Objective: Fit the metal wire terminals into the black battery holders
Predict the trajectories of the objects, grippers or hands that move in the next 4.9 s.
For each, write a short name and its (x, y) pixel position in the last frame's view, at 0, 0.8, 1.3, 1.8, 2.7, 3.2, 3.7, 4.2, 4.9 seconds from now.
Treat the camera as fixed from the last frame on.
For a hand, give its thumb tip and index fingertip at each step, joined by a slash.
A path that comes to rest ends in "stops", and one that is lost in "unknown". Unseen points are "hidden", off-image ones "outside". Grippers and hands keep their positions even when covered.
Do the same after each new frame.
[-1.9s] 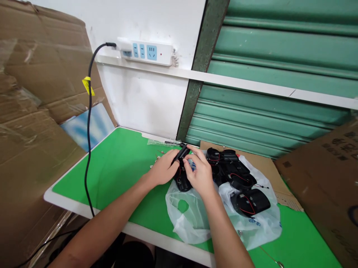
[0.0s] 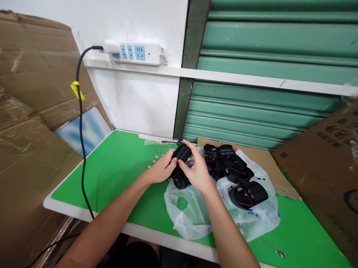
black battery holder with red wire: (180, 156) (180, 155) (170, 151) (152, 137) (153, 139) (153, 140) (154, 140) (155, 145) (160, 152)
left hand: (177, 158)/(179, 158) (176, 157)/(181, 156) (169, 148)/(174, 144) (152, 136)/(154, 134) unknown
right hand: (180, 160)/(181, 141) (177, 159)/(181, 141) (187, 154)/(194, 138) (185, 160)/(178, 149) (147, 185)/(153, 182) (158, 178)/(155, 176) (157, 179)/(153, 179) (187, 153)/(184, 152) (188, 152)/(190, 145)

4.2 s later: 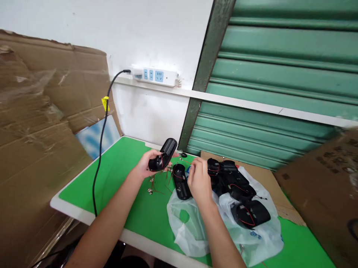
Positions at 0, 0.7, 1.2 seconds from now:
black battery holder with red wire: (163, 155) (167, 162) (172, 163)
left hand: (162, 153)/(173, 153) (167, 157)/(177, 164) (171, 153)/(181, 164)
right hand: (193, 166)/(189, 164) (194, 165)/(196, 158) (189, 165)/(187, 166)

